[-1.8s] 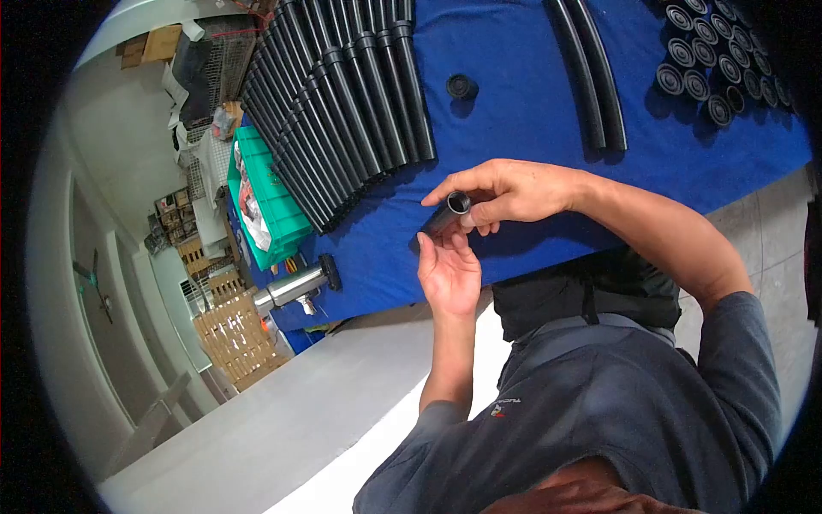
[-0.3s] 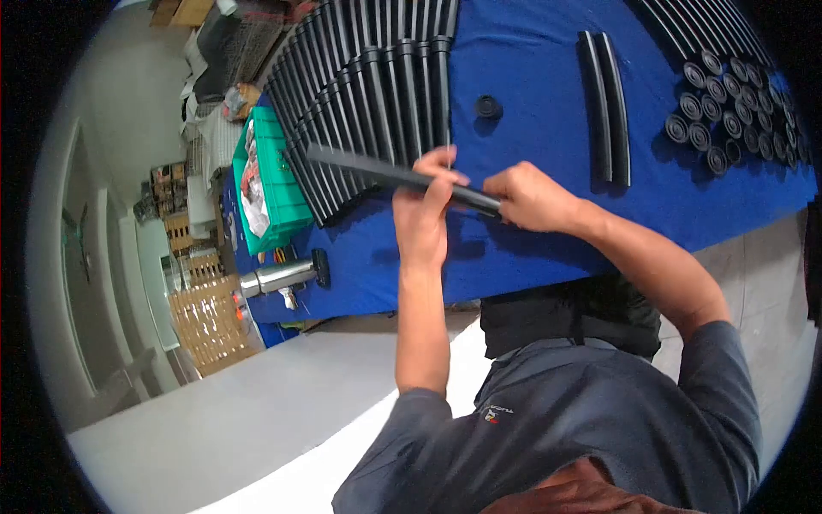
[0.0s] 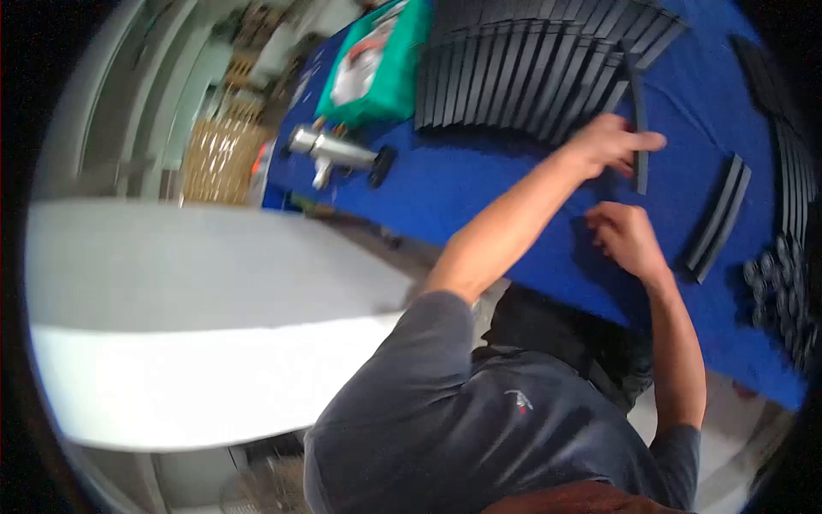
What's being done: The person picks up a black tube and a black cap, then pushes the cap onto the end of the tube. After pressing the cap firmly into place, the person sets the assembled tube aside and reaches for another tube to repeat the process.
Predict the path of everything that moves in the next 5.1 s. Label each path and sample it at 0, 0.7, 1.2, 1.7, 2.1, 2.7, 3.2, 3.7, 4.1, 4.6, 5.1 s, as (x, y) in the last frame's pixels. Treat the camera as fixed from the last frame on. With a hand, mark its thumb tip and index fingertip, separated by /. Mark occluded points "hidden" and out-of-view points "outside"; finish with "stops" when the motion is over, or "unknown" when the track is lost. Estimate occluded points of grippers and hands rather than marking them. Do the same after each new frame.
black plastic tube: (638, 122) (586, 164) (593, 191) (535, 187) (506, 187) (523, 184) (521, 183) (528, 180) (538, 181) (532, 196) (530, 193)
round black cap: hidden hidden hidden (626, 188) (610, 198) (610, 207) (606, 209) (608, 206) (620, 206) (612, 220) (609, 218)
left hand: (659, 142)/(649, 145) (617, 206)/(606, 161) (612, 249)/(611, 183) (559, 211)/(577, 206) (540, 189)/(538, 179) (560, 193)/(552, 181) (558, 191)/(555, 186) (564, 191)/(565, 189) (523, 183)/(526, 167) (513, 185)/(513, 181) (525, 192)/(522, 178)
right hand: (601, 226)/(590, 219) (617, 189)/(620, 167) (604, 200)/(610, 188) (608, 194)/(612, 180) (593, 213)/(593, 189) (589, 214)/(592, 191) (585, 214)/(588, 191) (586, 211)/(589, 191) (590, 212)/(594, 199) (584, 221)/(587, 207) (583, 216)/(591, 200)

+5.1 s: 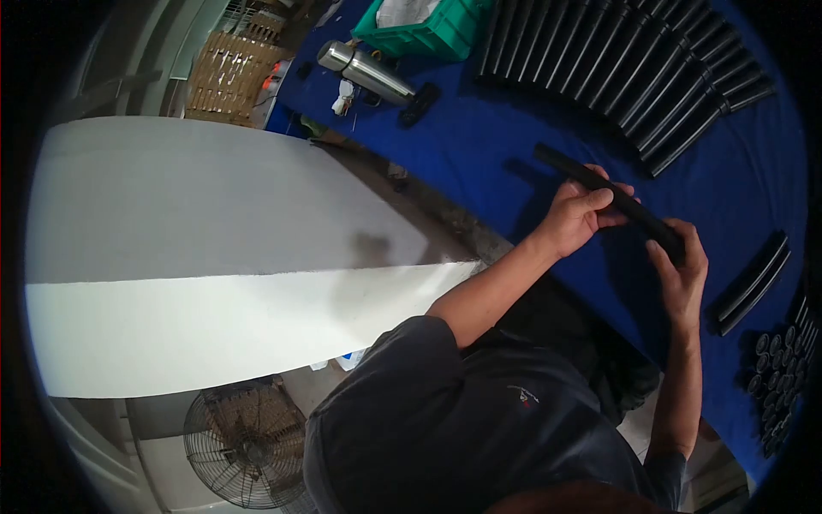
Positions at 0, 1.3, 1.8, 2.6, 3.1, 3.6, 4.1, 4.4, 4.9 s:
black plastic tube: (610, 194) (603, 190) (608, 195) (610, 196) (608, 196) (610, 196) (613, 196) (620, 203) (627, 207)
left hand: (606, 192)/(605, 174) (608, 197)/(603, 180) (608, 198)/(606, 179) (611, 199)/(614, 185) stops

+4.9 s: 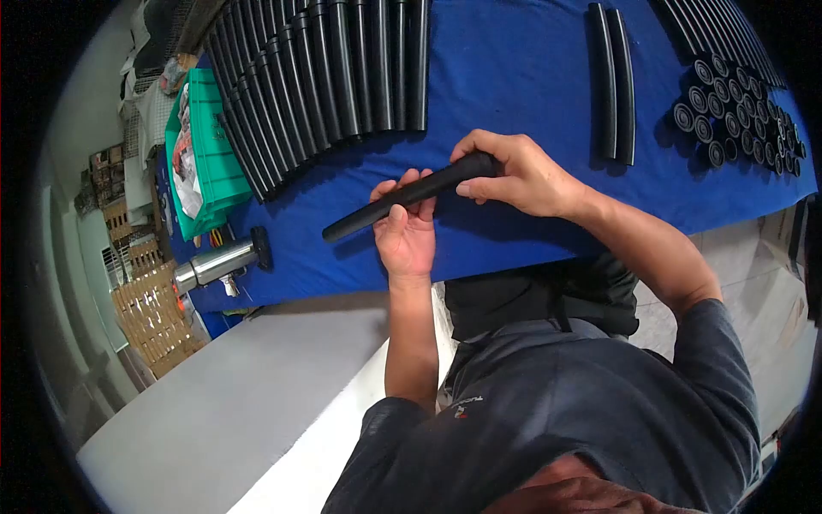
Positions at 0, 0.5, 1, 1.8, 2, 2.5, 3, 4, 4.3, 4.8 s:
right hand: (465, 190)/(458, 166) (458, 189)/(450, 152) (467, 194)/(464, 165) (463, 185)/(462, 152) (463, 186)/(465, 156) (461, 184)/(458, 154) (469, 192)/(469, 167) (468, 197)/(464, 175) stops

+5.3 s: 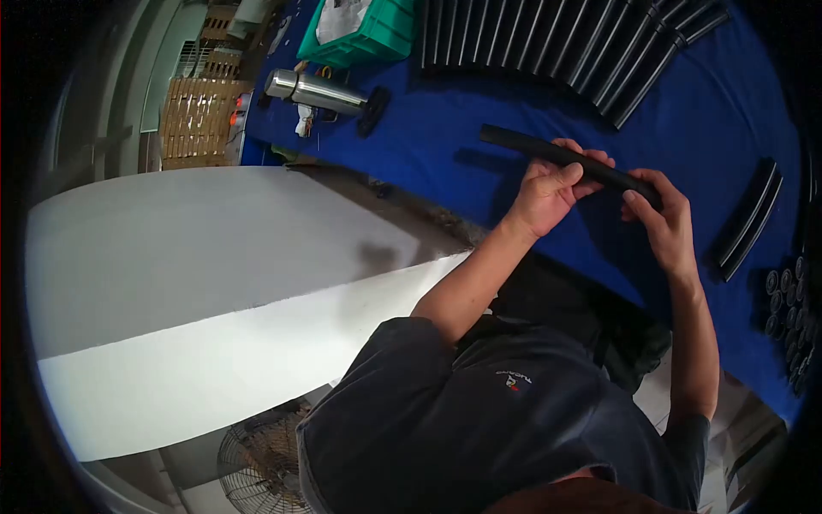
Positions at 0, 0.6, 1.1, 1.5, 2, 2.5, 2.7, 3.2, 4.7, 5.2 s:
black plastic tube: (573, 161) (569, 162) (573, 157) (581, 157) (615, 170) (616, 177) (613, 182) (663, 213) outside (702, 1)
round black cap: (650, 197) (644, 200) (648, 197) (658, 195) (702, 212) (722, 228) (718, 228) (741, 212) hidden hidden
left hand: (577, 167)/(579, 148) (574, 162)/(576, 147) (572, 160)/(577, 145) (575, 164)/(580, 148) (573, 166)/(578, 147) (497, 140)/(520, 140) (500, 152)/(518, 151) (601, 220)/(625, 175) outside unknown
right hand: (628, 192)/(626, 176) (627, 193)/(632, 171) (628, 194)/(630, 179) (627, 204)/(628, 190) (639, 202)/(642, 187) (653, 200)/(652, 188) (650, 201)/(647, 189) (687, 178)/(669, 162) (669, 172)/(650, 177) (667, 181)/(650, 182)

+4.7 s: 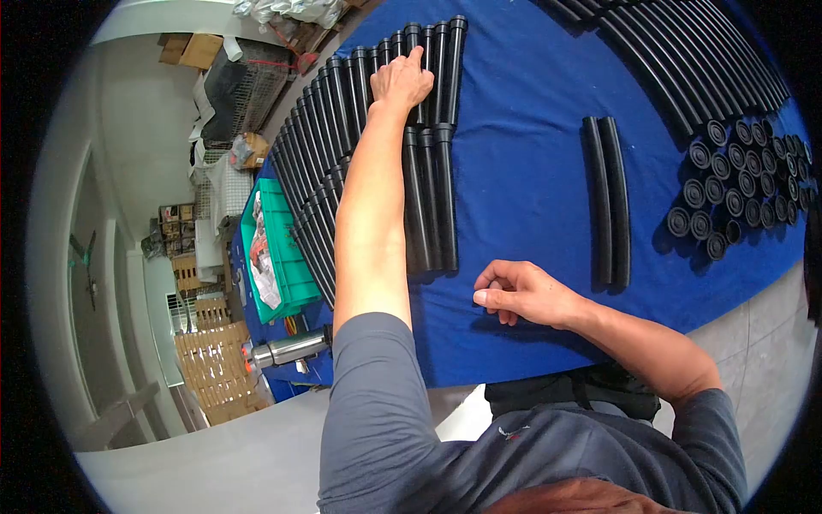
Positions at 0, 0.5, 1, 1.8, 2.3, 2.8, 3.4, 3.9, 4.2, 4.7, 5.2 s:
black plastic tube: (414, 77) (413, 77) (432, 84) hidden hidden hidden hidden hidden hidden hidden hidden
round black cap: (412, 31) (422, 29) (439, 28) hidden hidden hidden hidden hidden hidden hidden hidden
black plastic tube: (600, 199) (600, 199) (600, 198) (418, 242) (438, 325) (446, 322) (443, 323) stops
round black cap: (678, 222) (678, 222) (678, 222) (678, 222) (678, 222) (678, 222) (678, 222) (651, 219) (631, 217) (504, 206) (505, 206)
left hand: (419, 71)/(418, 47) (428, 69)/(415, 49) (612, 215)/(602, 190) (433, 250)/(410, 222) (436, 317)/(423, 310) (434, 322)/(403, 302) (611, 272)/(606, 217) (680, 242)/(679, 218) (634, 234)/(631, 187) (517, 214)/(496, 181) (435, 336)/(439, 313)
right hand: (475, 294)/(480, 296) (478, 303)/(481, 301) (483, 337)/(488, 328) (485, 335)/(490, 327) (481, 311)/(486, 308) (484, 307)/(465, 253) (483, 315)/(475, 275) (485, 305)/(475, 264) (485, 314)/(474, 285) (487, 314)/(492, 304) (486, 304)/(486, 298)

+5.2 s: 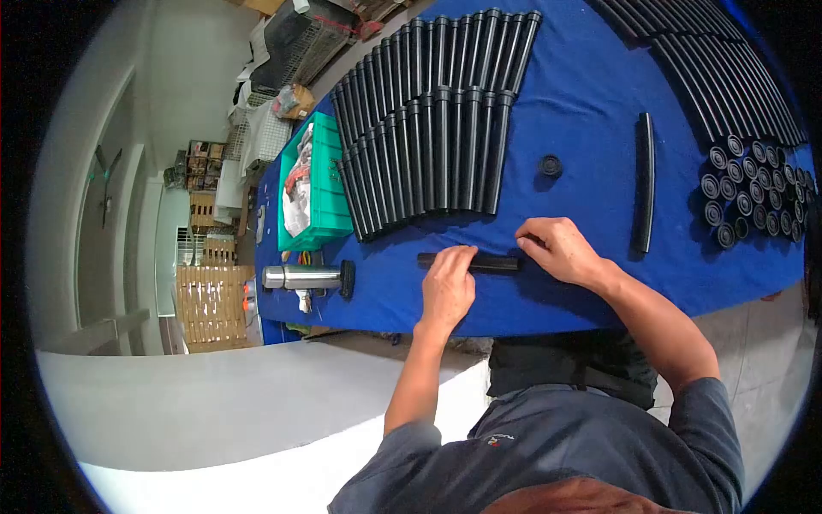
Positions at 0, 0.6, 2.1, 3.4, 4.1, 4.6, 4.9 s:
black plastic tube: (469, 262) (486, 264) (491, 266) (498, 274) (500, 265) (492, 265) (452, 265)
left hand: (464, 271)/(474, 248) (478, 277)/(482, 256) (490, 285)/(496, 290) (495, 294)/(487, 269) (494, 285)/(487, 265) (492, 282)/(484, 261) (474, 269)/(467, 253)
right hand: (523, 242)/(522, 238) (518, 270)/(496, 239) (525, 273)/(496, 254) (522, 286)/(496, 267) (525, 277)/(500, 258) (522, 279)/(501, 258) (514, 287)/(496, 237)

